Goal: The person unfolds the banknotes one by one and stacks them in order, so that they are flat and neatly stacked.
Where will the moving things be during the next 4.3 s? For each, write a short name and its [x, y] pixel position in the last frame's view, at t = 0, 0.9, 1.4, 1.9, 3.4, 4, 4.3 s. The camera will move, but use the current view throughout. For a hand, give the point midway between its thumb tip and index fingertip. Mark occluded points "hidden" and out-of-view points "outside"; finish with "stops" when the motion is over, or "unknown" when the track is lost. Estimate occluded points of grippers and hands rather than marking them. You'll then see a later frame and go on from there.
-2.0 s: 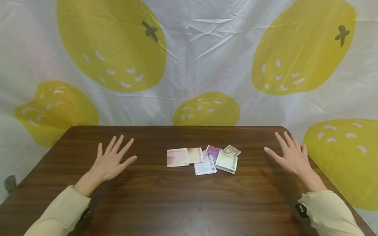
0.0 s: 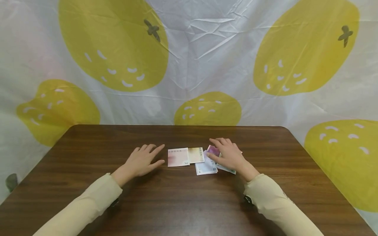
left hand: [168, 151] [171, 148] [173, 149] [174, 152] [174, 147] [175, 143] [176, 143]
right hand: [209, 145] [197, 144] [193, 145] [190, 148] [190, 151] [192, 149] [193, 150]

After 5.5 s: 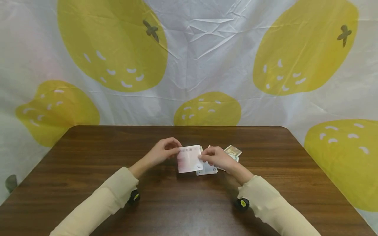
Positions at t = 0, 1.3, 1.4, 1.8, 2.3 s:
pink 100 banknote: [190, 159] [197, 169] [197, 170] [200, 171] [194, 173]
left hand: [184, 147] [189, 157] stops
right hand: [201, 156] [208, 164] [209, 164] [211, 165] [214, 164]

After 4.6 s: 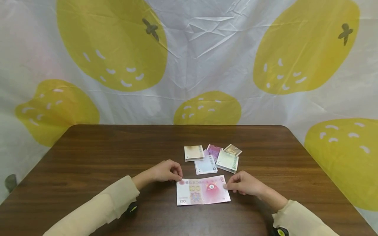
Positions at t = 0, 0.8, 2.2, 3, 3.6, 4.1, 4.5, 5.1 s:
left hand: [184, 175] [183, 174] [185, 162] [199, 157] [212, 157] [216, 160] stops
right hand: [227, 185] [227, 185] [232, 168] [243, 155] [239, 156] [236, 158] [236, 159] [235, 156]

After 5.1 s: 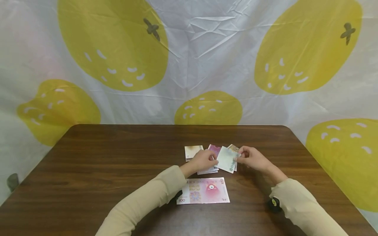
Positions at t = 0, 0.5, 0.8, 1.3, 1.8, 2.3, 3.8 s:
green 50 banknote: [227, 160] [225, 156] [219, 151] [211, 148] [209, 149] [208, 160] [207, 170]
left hand: [217, 160] [215, 159] [212, 158] [207, 157] [205, 156] [202, 146] [200, 156]
right hand: [236, 156] [233, 154] [230, 153] [224, 151] [223, 150] [222, 156] [220, 162]

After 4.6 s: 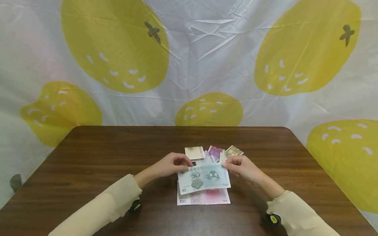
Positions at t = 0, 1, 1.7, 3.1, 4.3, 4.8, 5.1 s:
green 50 banknote: [204, 179] [204, 191] stops
left hand: [192, 165] [188, 176] [186, 177] [184, 163] [188, 149] stops
right hand: [224, 164] [226, 179] [225, 180] [224, 170] [213, 149] [208, 149] [205, 150]

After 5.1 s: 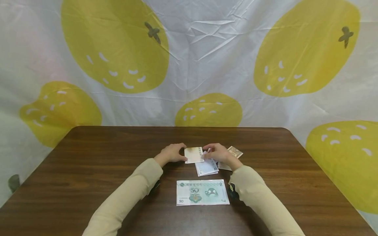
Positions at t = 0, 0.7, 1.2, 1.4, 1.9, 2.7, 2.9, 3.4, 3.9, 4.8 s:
cream and tan banknote: [194, 155] [194, 156] [195, 154] [194, 155] [194, 148] [199, 142] [200, 143] [200, 152] [200, 161] [202, 168]
left hand: [190, 151] [190, 151] [189, 150] [190, 148] [188, 142] [188, 143] [190, 146] [192, 147] [195, 148] [198, 155]
right hand: [204, 151] [203, 150] [204, 150] [204, 151] [205, 149] [210, 144] [211, 144] [212, 150] [211, 156] [213, 161]

